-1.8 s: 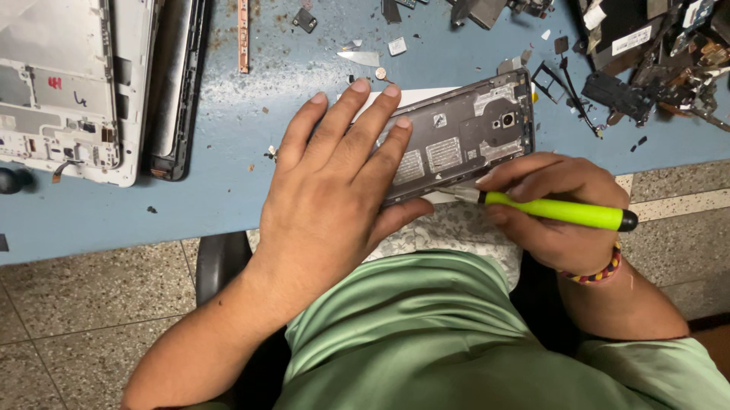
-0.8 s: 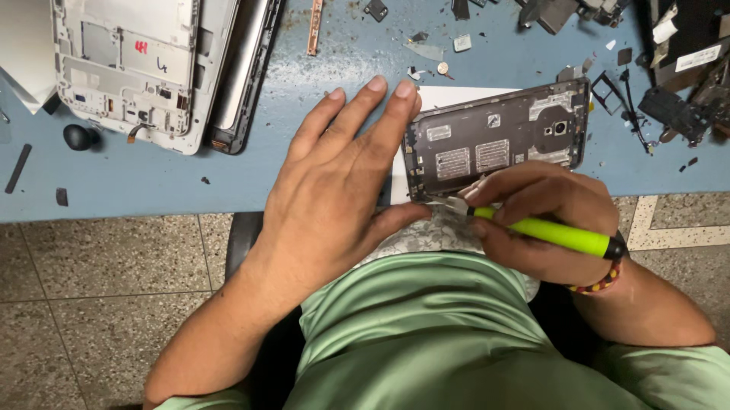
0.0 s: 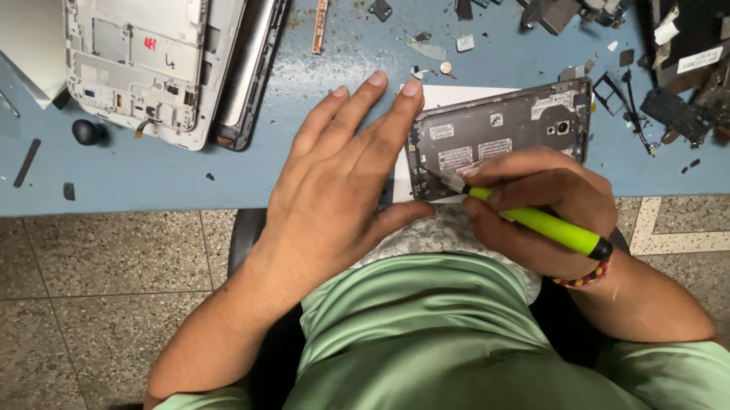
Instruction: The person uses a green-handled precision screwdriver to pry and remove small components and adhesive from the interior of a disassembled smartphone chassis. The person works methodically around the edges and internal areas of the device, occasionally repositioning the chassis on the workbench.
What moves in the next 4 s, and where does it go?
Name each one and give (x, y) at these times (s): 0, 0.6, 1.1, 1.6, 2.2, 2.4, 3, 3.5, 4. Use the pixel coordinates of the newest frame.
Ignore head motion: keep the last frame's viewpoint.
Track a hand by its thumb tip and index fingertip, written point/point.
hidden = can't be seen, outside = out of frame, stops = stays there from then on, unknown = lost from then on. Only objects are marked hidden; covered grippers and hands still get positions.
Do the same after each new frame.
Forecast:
green-handled precision screwdriver: (527, 216) (514, 211) (509, 211) (515, 202) (519, 197) (516, 195) (508, 203) stops
right hand: (468, 207)/(503, 201) (459, 197)/(491, 193) (455, 190)/(489, 188) (459, 186)/(493, 184) (462, 180)/(498, 178) (458, 177)/(496, 180) (453, 191)/(481, 189) (450, 190)/(473, 188) (451, 194)/(480, 191)

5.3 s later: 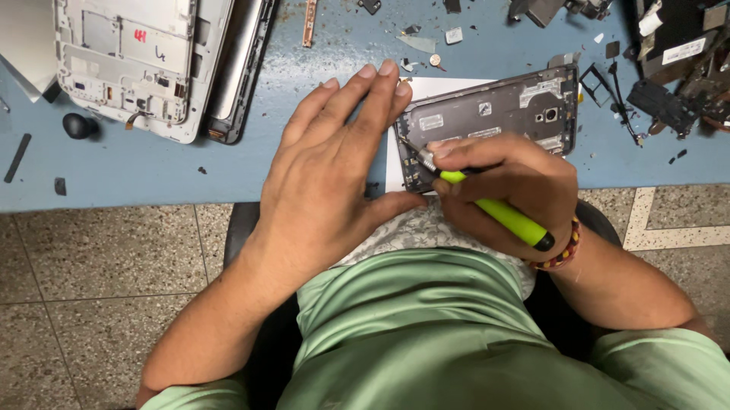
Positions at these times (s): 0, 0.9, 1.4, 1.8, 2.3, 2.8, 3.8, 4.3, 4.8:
green-handled precision screwdriver: (486, 203) (489, 208) (485, 218) (484, 221) (534, 208) (556, 207) (594, 139) (530, 97) (528, 89)
dark gray smartphone chassis: (485, 125) (485, 128) (483, 129) (483, 130) (486, 131) (475, 139) (456, 137) stops
left hand: (418, 206)/(388, 66) (417, 206)/(388, 67) (416, 207)/(389, 67) (417, 205)/(387, 66) (417, 207)/(393, 64) (284, 190)/(290, 81) (406, 168)/(391, 147) stops
right hand: (440, 194)/(459, 190) (441, 202)/(458, 199) (437, 199)/(456, 201) (433, 198)/(451, 202) (478, 192)/(499, 180) (511, 191)/(529, 187) (514, 141)/(544, 118) (474, 97)/(497, 83) (472, 94)/(496, 77)

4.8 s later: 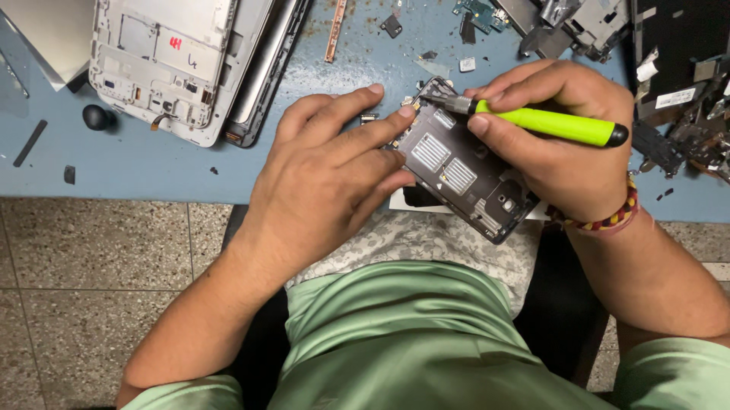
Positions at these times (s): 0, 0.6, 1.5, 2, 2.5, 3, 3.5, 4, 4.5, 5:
green-handled precision screwdriver: (530, 120) (536, 119) (522, 126) (529, 128) (522, 132) (559, 151) (477, 152) (543, 147) (554, 185) (584, 228)
dark gray smartphone chassis: (462, 162) (462, 161) (462, 161) (461, 161) (462, 160) (461, 156) (438, 162) (463, 158) (463, 163) (475, 221)
left hand: (410, 185)/(395, 159) (410, 183)/(396, 156) (408, 183)/(407, 137) (409, 183)/(404, 134) (409, 182)/(403, 137) (410, 180)/(404, 130) (409, 181)/(406, 131) (408, 179)/(403, 130) (404, 193)/(406, 144) (401, 188)/(420, 171)
right hand: (478, 119)/(502, 105) (481, 118)/(505, 104) (471, 134)/(488, 114) (475, 133)/(496, 115) (468, 137)/(489, 122) (505, 102)/(497, 98) (435, 114)/(442, 100) (497, 118)/(522, 106) (509, 153)/(530, 152) (526, 204)/(532, 201)

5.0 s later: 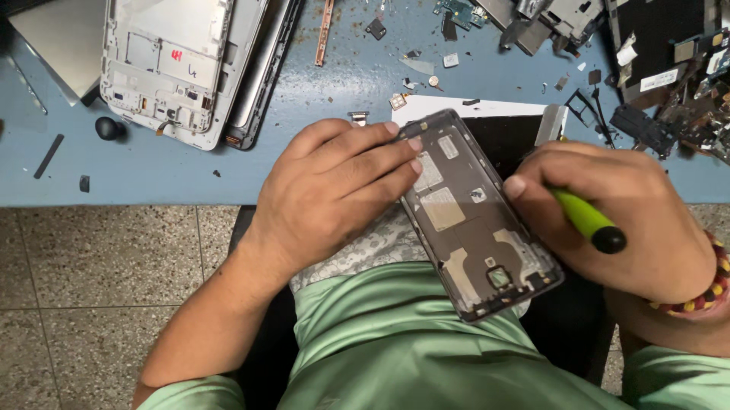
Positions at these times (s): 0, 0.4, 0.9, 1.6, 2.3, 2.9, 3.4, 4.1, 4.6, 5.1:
green-handled precision screwdriver: (578, 212) (589, 145) (563, 178) (686, 203) (610, 192) (646, 183) (570, 177) (506, 210) (494, 190) (492, 188)
dark gray smartphone chassis: (473, 214) (470, 213) (452, 200) (547, 95) (478, 160) (476, 153) (477, 150) (477, 145) stops
left hand: (396, 183)/(413, 165) (392, 184)/(410, 159) (395, 185)/(406, 165) (385, 153)/(360, 105) (389, 180)/(400, 151) (405, 202)/(403, 180) (412, 219)/(406, 184) (409, 218)/(408, 109) (410, 216)/(406, 99) (411, 217)/(405, 106)
right hand: (520, 193)/(526, 189) (542, 135)/(543, 126) (509, 168)/(526, 156) (605, 158)/(580, 118) (568, 204)/(552, 188) (603, 183)/(599, 137) (532, 167)/(548, 157) (465, 211)/(478, 196) (455, 192)/(466, 175) (453, 187)/(463, 173)

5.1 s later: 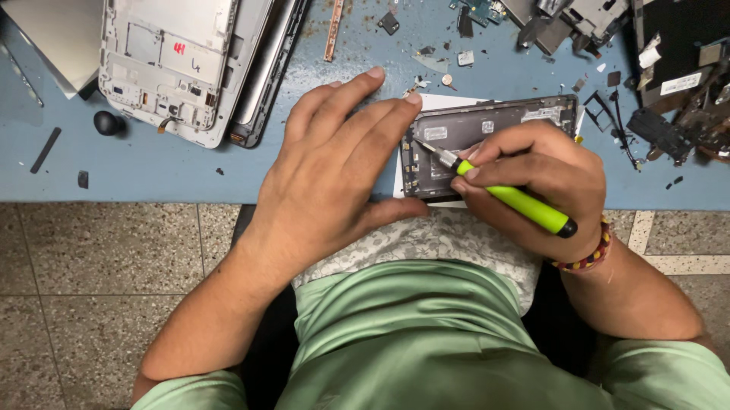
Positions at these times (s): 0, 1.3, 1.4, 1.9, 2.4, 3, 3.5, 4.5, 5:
green-handled precision screwdriver: (502, 191) (576, 185) (584, 185) (590, 184) (629, 179) (690, 101) (683, 99) (669, 100) (639, 97)
left hand: (417, 217)/(415, 104) (426, 218)/(405, 135) (426, 218)/(402, 137) (430, 226)/(401, 141) (428, 223)/(401, 139) (420, 229)/(414, 137) (443, 231)/(442, 145) (462, 224)/(475, 164) (463, 222)/(476, 163)
right hand: (461, 189)/(473, 175) (531, 158)/(556, 153) (541, 157)/(567, 153) (551, 155)/(578, 155) (587, 153)/(613, 152) (728, 114)/(691, 101) (708, 110)/(704, 101) (666, 101)/(690, 67) (610, 110)/(611, 104)

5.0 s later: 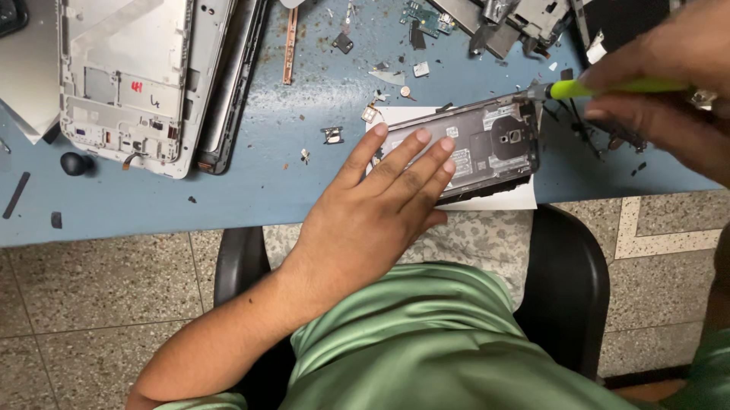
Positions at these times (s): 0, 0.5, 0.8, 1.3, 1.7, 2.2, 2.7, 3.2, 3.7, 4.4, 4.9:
green-handled precision screwdriver: (605, 87) (577, 85) (610, 75) (577, 85) (553, 85) (589, 75) (589, 82) (592, 68) (608, 58) (599, 57) (591, 79)
right hand: (578, 101)/(579, 95) (598, 106)/(585, 103) (593, 98)/(586, 86) (580, 98)/(583, 71) (591, 102)/(576, 99) (573, 102)/(584, 66) (565, 101)/(575, 70) (564, 96)/(576, 55) (561, 91)/(583, 52) (559, 92)/(587, 64) (550, 105)/(584, 71)

